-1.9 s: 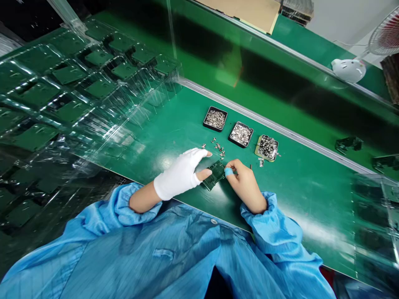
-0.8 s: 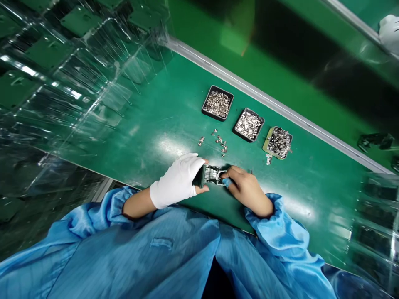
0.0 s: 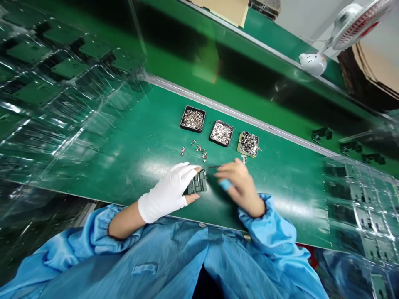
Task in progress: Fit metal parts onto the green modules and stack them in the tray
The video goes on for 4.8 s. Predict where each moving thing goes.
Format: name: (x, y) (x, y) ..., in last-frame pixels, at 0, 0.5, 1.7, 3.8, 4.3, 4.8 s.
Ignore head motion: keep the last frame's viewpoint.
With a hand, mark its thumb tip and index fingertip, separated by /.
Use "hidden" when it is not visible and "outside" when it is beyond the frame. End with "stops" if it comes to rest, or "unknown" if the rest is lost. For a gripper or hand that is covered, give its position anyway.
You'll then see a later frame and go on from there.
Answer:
small flat metal strip: hidden (243, 162) (197, 173) hidden hidden hidden
left hand: (198, 192)/(201, 170) (196, 188)/(198, 168) (195, 177)/(201, 171) unknown
right hand: (223, 179)/(217, 177) (244, 166)/(241, 166) (202, 175)/(199, 176) unknown

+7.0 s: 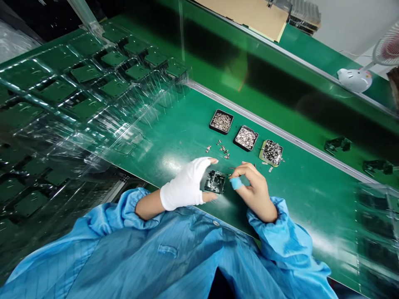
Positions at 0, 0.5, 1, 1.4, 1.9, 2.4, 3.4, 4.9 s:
green plastic module: (214, 183) (213, 181) (214, 179) (215, 178) (211, 174) (211, 174) (211, 174) (213, 178)
small metal contact: (229, 176) (220, 178) hidden hidden hidden hidden hidden hidden
small silver metal clip: hidden hidden hidden hidden hidden (248, 139) (220, 170) (220, 171)
left hand: (218, 191)/(216, 168) (214, 186)/(221, 171) (213, 181)/(222, 169) (216, 177)/(221, 171) (212, 180)/(215, 162) (208, 165)/(209, 155) (223, 172)/(216, 175) (213, 187)/(218, 166)
right hand: (230, 178)/(229, 182) (223, 180)/(220, 180) (223, 177)/(221, 178) (223, 178)/(221, 179) (255, 145)/(250, 144) (251, 141)/(248, 140) (223, 170)/(221, 175) (225, 175)/(220, 174)

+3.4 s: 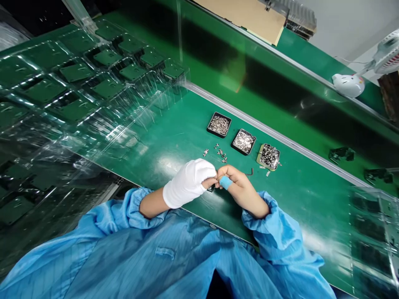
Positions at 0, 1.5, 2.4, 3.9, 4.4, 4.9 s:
green plastic module: (212, 187) (210, 183) (208, 181) (224, 177) (214, 185) (219, 183)
small flat metal strip: hidden hidden hidden hidden (268, 172) (223, 194)
left hand: (220, 178)/(213, 181) (210, 192)/(215, 171) (206, 193)/(208, 169) (213, 197)/(213, 166) (212, 194)/(217, 176) (219, 191)/(215, 191)
right hand: (220, 177)/(218, 181) (222, 180)/(217, 179) (231, 176)/(227, 175) (222, 188)/(222, 186) (273, 176)/(268, 173) (227, 198)/(227, 199)

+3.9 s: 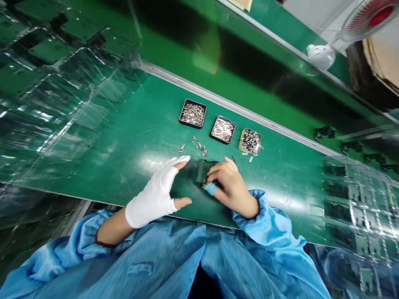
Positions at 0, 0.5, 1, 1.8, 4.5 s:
green plastic module: (204, 174) (196, 183) (199, 182) (193, 181) hidden
green plastic module: outside outside outside outside (72, 179)
small flat metal strip: hidden (252, 157) (204, 193) (196, 174) hidden
left hand: (195, 197)/(190, 163) (195, 192)/(198, 173) (200, 191)/(196, 191) (192, 177)/(200, 170) (86, 202)/(119, 156)
right hand: (203, 185)/(204, 184) (257, 160)/(253, 158) (209, 197)/(209, 198) (201, 176)/(197, 177) unknown

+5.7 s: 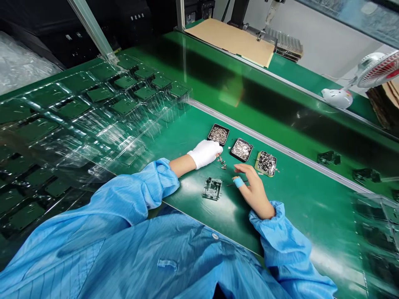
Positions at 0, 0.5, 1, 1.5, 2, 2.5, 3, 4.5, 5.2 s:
small metal contact: (219, 155) (219, 181) (216, 185) (214, 200) (224, 185) (217, 187) hidden hidden hidden
left hand: (217, 153)/(217, 154) (224, 183)/(215, 186) (219, 190)/(214, 188) (218, 206)/(207, 205) (214, 196)/(216, 177) (213, 198)/(217, 182) (213, 190)/(220, 178) (209, 177)/(212, 173) (207, 170)/(210, 169)
right hand: (236, 177)/(233, 167) (220, 185)/(218, 185) (218, 187)/(217, 186) (213, 200)/(213, 201) (228, 184)/(227, 187) (222, 188)/(219, 190) (222, 186)/(220, 188) (234, 169)/(229, 168) (249, 150)/(243, 147)

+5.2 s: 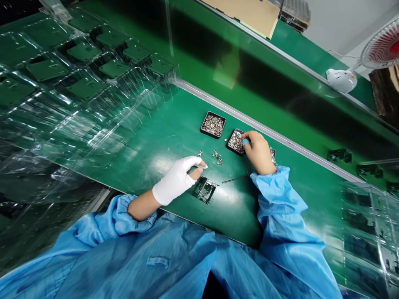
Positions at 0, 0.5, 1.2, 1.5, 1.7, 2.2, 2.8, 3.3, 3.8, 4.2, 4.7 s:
green plastic module: (204, 190) (204, 190) (204, 190) (205, 192) (206, 190) (208, 192) (206, 193) (207, 185) (208, 183) (208, 183) (214, 185)
thin black L-shaped hex key: (232, 179) (232, 179) (232, 179) (232, 179) (232, 179) (232, 179) (232, 179) (227, 182) (219, 180) (218, 181) (247, 168)
small silver metal clip: (242, 140) (220, 174) (210, 206) (222, 192) (216, 187) hidden hidden hidden hidden hidden hidden
left hand: (201, 168)/(204, 167) (217, 175)/(218, 175) (213, 212)/(202, 208) (210, 205)/(212, 177) (208, 194)/(213, 177) (209, 197)/(213, 179) (205, 182)/(205, 183) (203, 198)/(205, 176) (200, 193)/(206, 175) (201, 194)/(205, 174) (210, 205)/(211, 174)
right hand: (248, 143)/(241, 139) (221, 174)/(225, 170) (210, 210)/(210, 209) (222, 194)/(221, 197) (221, 188)/(218, 191) (222, 188)/(217, 187) (217, 190)/(210, 189) (235, 181)/(229, 180) (224, 184)/(219, 184) (227, 189)/(219, 187) (223, 186)/(224, 185)

